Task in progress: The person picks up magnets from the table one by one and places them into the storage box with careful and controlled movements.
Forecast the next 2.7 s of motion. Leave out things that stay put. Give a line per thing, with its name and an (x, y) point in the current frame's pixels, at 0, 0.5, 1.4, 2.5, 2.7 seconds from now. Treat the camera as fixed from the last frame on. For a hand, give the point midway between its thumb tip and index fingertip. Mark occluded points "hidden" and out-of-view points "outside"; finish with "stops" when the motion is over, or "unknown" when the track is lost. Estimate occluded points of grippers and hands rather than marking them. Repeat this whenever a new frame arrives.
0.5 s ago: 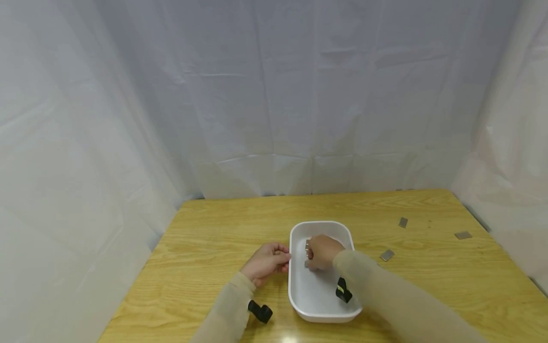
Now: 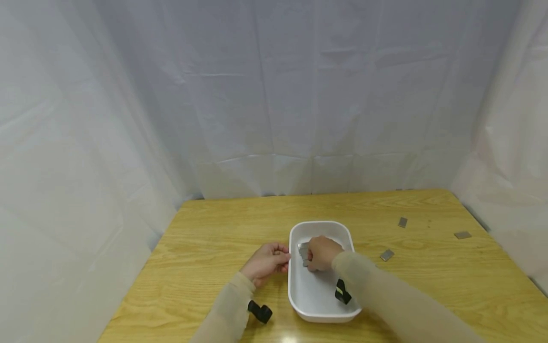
right hand: (303, 262) (301, 260) (299, 257) (300, 243) unknown

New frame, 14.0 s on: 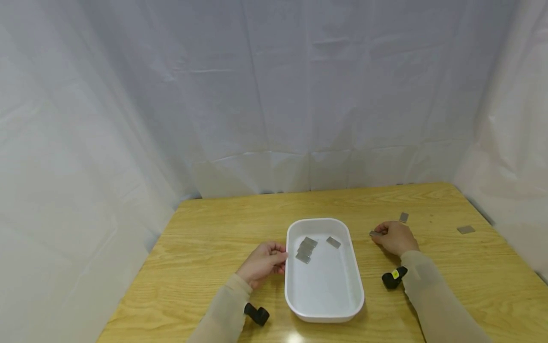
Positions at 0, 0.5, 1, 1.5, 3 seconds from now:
flat silver rectangular magnet: (375, 233) (375, 233) (372, 225) (363, 217) hidden
right hand: (363, 232) (363, 230) (359, 223) (348, 217) unknown

